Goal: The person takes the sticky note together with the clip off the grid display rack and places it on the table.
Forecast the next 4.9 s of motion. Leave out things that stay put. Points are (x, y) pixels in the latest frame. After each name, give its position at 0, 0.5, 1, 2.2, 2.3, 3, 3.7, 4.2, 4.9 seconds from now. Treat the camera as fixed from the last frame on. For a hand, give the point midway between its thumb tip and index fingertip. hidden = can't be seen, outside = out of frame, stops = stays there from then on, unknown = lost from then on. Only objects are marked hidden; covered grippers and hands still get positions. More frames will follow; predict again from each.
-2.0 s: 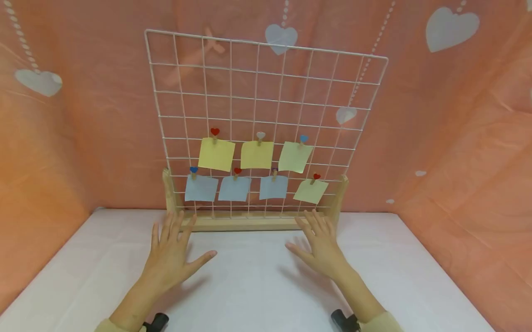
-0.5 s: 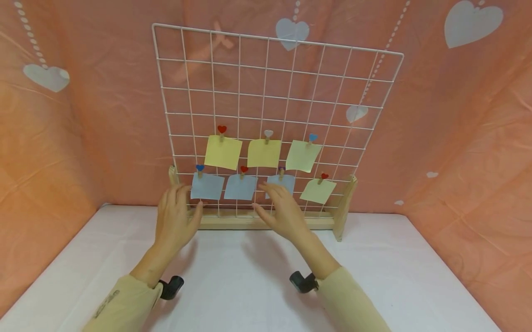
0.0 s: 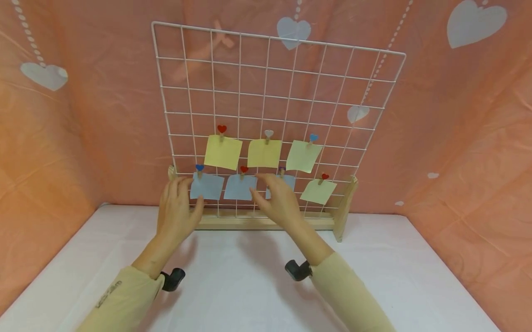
yellow sticky note: (223, 152) (223, 152) (223, 152) (223, 152) (219, 153) (223, 156) (218, 164) (217, 173) (219, 183)
red heart clip: (222, 132) (222, 132) (222, 132) (222, 132) (221, 131) (226, 127) (233, 140) (241, 153) (252, 165)
left hand: (193, 189) (194, 177) (199, 164) (204, 155) (204, 155) (206, 158) (199, 167) (197, 176) (200, 186)
right hand: (249, 183) (240, 163) (234, 143) (219, 125) (217, 126) (221, 121) (230, 135) (238, 149) (250, 160)

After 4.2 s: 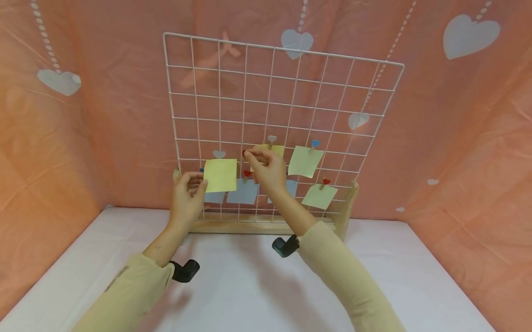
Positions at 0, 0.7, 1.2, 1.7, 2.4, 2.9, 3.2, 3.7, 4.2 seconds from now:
yellow sticky note: (220, 175) (223, 185) (225, 190) (223, 196) (215, 205) (212, 211) (208, 215) (205, 223) (201, 230)
red heart clip: (244, 157) (255, 168) (263, 175) (270, 183) (284, 195) (294, 202) (301, 207) (309, 215) (316, 225)
left hand: (202, 178) (204, 188) (206, 192) (204, 198) (196, 207) (193, 212) (189, 216) (188, 223) (183, 231)
right hand: (242, 152) (253, 164) (259, 170) (267, 179) (281, 192) (292, 199) (298, 204) (307, 212) (313, 222)

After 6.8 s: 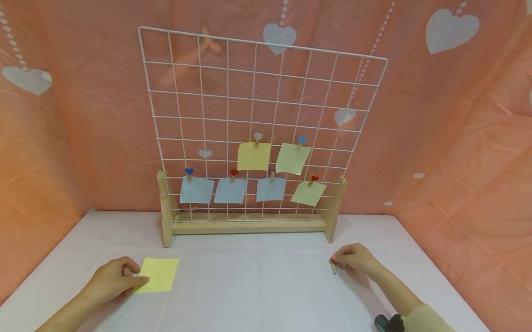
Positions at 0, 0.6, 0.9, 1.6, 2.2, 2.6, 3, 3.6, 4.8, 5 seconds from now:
left hand: (140, 277) (155, 251) (170, 234) (191, 211) (203, 192) (210, 181) (216, 171) (226, 161) (238, 157) (237, 157)
right hand: (331, 260) (326, 242) (318, 228) (302, 206) (291, 186) (286, 173) (280, 160) (269, 145) (252, 134) (252, 134)

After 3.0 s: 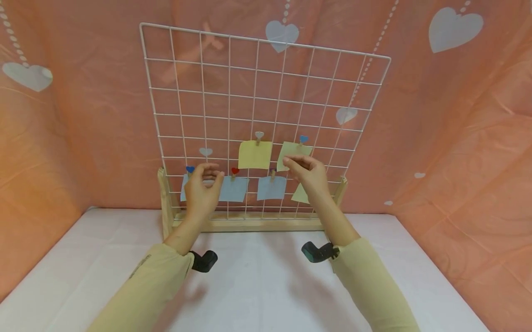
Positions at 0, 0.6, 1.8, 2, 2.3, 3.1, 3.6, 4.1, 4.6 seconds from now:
yellow sticky note: (255, 155) (255, 155) (255, 156) (255, 156) (256, 157) (243, 171) (242, 178) (241, 186) (240, 194)
white heart clip: (258, 137) (258, 137) (259, 139) (259, 138) (261, 135) (271, 149) (277, 161) (283, 168) (290, 176)
left hand: (217, 170) (227, 160) (239, 155) (238, 156) (237, 156) (225, 171) (224, 178) (223, 186) (221, 192)
right hand: (281, 158) (271, 143) (254, 132) (254, 132) (257, 129) (267, 145) (273, 156) (280, 164) (287, 171)

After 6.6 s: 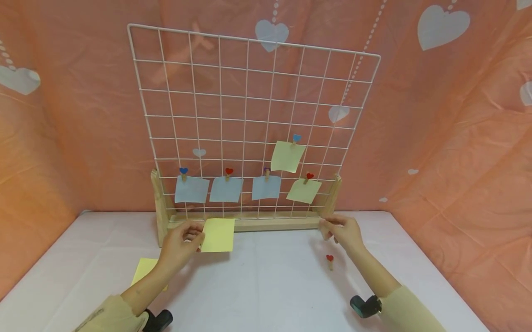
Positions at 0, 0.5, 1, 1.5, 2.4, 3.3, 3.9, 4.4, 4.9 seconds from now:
yellow sticky note: (218, 235) (214, 247) (211, 256) (205, 260) (202, 265) (213, 265) stops
white heart clip: (322, 225) (323, 235) (323, 244) (322, 248) stops
left hand: (201, 232) (198, 243) (194, 252) (188, 257) (183, 265) (201, 236) (218, 220) (228, 211) (240, 201)
right hand: (319, 220) (322, 232) (323, 241) (323, 246) (325, 248) (330, 231) (325, 216) (322, 205) (318, 196)

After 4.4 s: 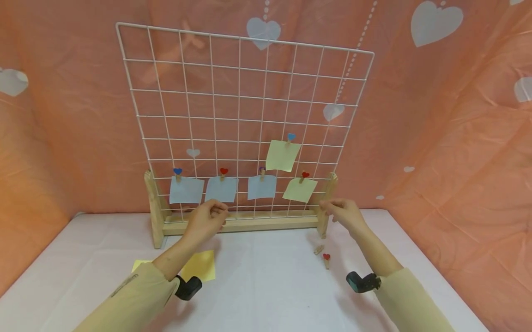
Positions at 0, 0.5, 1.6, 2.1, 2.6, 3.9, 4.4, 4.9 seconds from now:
light green sticky note: (283, 156) (283, 156) (283, 156) (283, 156) (283, 156) (280, 168) (265, 190) (260, 198)
light blue heart clip: (290, 139) (290, 139) (290, 139) (290, 139) (290, 139) (298, 140) (309, 163) (314, 175)
left hand: (224, 212) (235, 201) (251, 172) (259, 165) (265, 165) (260, 173) (247, 196) (241, 206)
right hand: (318, 204) (314, 195) (302, 162) (298, 142) (292, 137) (295, 135) (307, 158) (311, 172)

